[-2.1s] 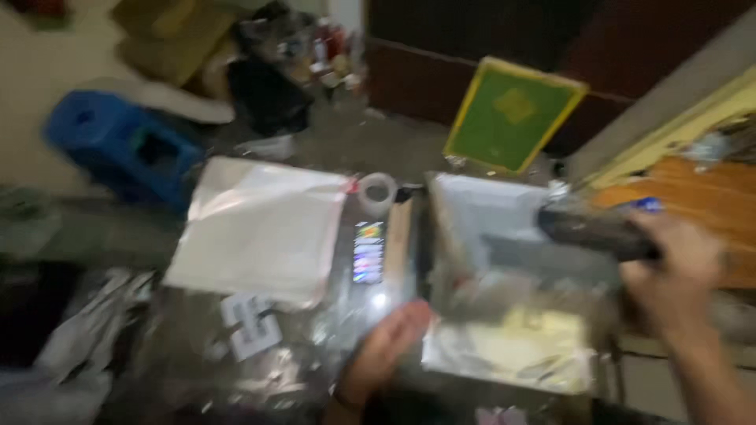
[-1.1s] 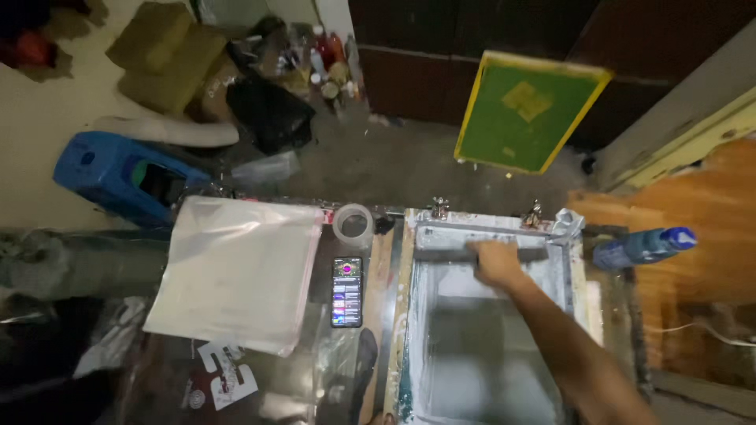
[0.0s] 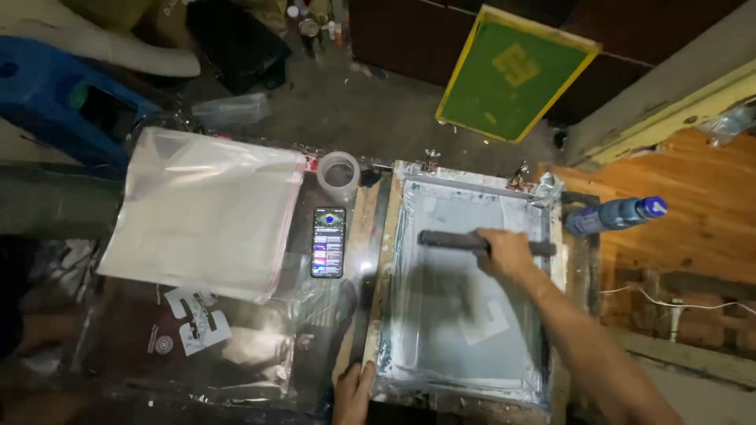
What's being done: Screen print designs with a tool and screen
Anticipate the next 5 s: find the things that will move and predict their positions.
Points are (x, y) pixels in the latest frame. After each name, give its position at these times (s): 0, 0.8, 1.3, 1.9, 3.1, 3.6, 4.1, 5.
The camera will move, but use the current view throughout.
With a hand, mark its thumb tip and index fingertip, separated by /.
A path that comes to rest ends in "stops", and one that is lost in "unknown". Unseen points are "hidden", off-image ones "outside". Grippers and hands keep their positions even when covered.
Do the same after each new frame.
dark squeegee: (487, 243) (472, 363) (475, 251) (566, 344) hidden (552, 282) (479, 236) (480, 276)
wooden printing screen with white ink: (469, 289) (469, 289) (469, 289) (516, 285) hidden (479, 305) (461, 285) (461, 285)
clear plastic bag with logo: hidden hidden hidden (481, 399) (267, 348) (206, 383) hidden hidden
left hand: (371, 366)/(361, 390) (366, 367)/(357, 340) (367, 363)/(365, 386) (425, 380)/(425, 362) (163, 366)/(168, 361) (368, 379)/(377, 358) (367, 359)/(358, 383) (357, 350)/(352, 320)
right hand: (483, 260)/(476, 249) (460, 377)/(464, 364) (472, 268)/(464, 248) (576, 379)/(591, 330) unknown

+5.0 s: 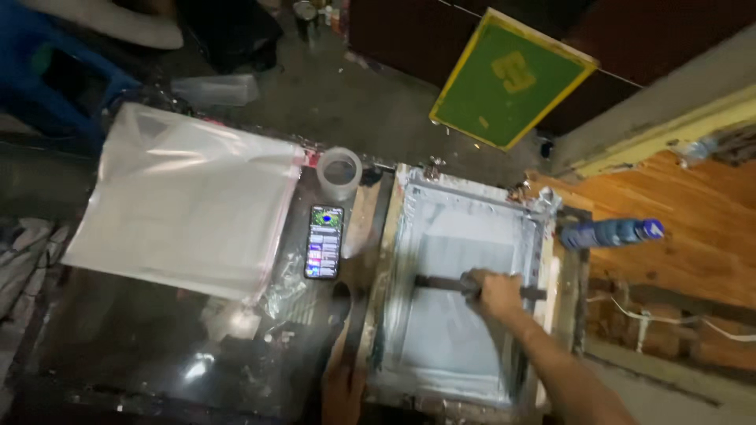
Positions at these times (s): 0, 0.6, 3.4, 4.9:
dark squeegee: (480, 287) (498, 380) (476, 257) (504, 400)
wooden printing screen with white ink: (463, 295) (489, 313) (461, 290) (516, 331)
left hand: (360, 363)/(354, 330) (366, 387)/(362, 368) (375, 352)/(379, 367) (337, 370)/(357, 354)
right hand: (474, 304)/(468, 288) (503, 411)/(498, 370) (469, 264)/(463, 259) (498, 397)/(510, 381)

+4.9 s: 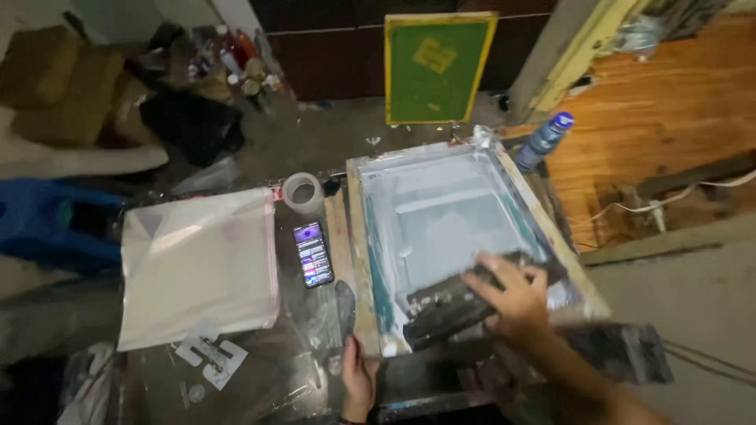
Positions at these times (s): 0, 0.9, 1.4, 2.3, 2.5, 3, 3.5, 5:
dark squeegee: (472, 301) (475, 4) (464, 81) (440, 190) (455, 271) (458, 272) (444, 248) (479, 58)
wooden printing screen with white ink: (458, 242) (463, 81) (452, 151) (438, 244) (438, 244) (438, 244) (438, 244) (462, 139)
clear plastic bag with logo: hidden hidden (430, 264) hidden hidden hidden hidden (293, 345)
left hand: (350, 346)/(368, 329) (367, 321)/(375, 311) unknown
right hand: (469, 301)/(469, 283) (493, 32)/outside (490, 115)/(455, 63) (433, 206)/(432, 204) (455, 277)/(447, 275) (460, 284)/(452, 285) (443, 257)/(435, 252) (501, 100)/(477, 47)

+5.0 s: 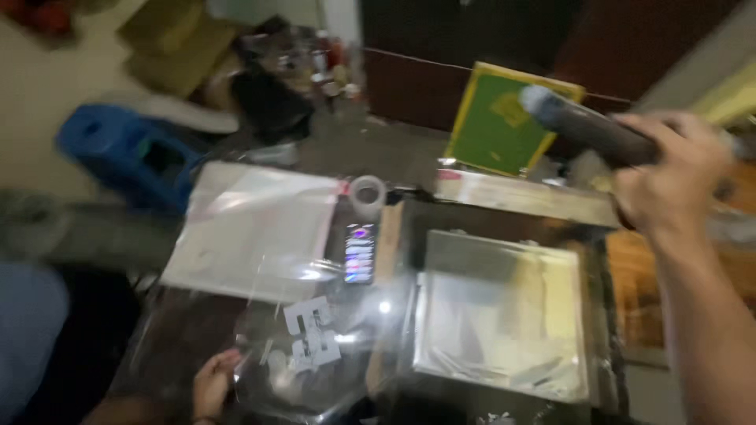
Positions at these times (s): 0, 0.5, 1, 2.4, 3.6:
dark squeegee: (620, 136) (586, 229) (509, 245) (494, 315) (622, 105)
wooden printing screen with white ink: (567, 201) (517, 233) (487, 296) (487, 296) (580, 189)
clear plastic bag with logo: (313, 336) (251, 340) (265, 334) stops
left hand: (238, 358)/(242, 351) (320, 339)/(311, 321) (402, 346)/(405, 363) (388, 354)/(396, 361) (438, 348)/(439, 350)
right hand: (628, 178)/(622, 126) (591, 256)/(589, 226) (499, 254)/(496, 246) (500, 328)/(488, 320) (639, 130)/(621, 83)

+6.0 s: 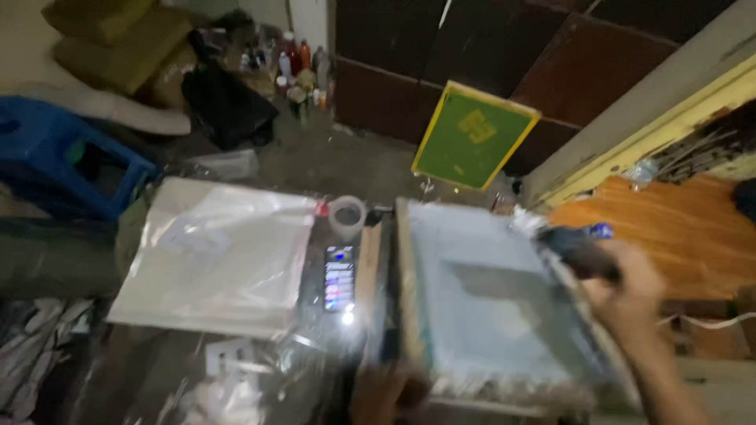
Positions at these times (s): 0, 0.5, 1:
dark squeegee: (591, 260) (479, 238) (485, 231)
wooden printing screen with white ink: (502, 301) (475, 306) (475, 306)
right hand: (588, 280)/(596, 257) (472, 242)/(465, 233) (483, 240)/(471, 218)

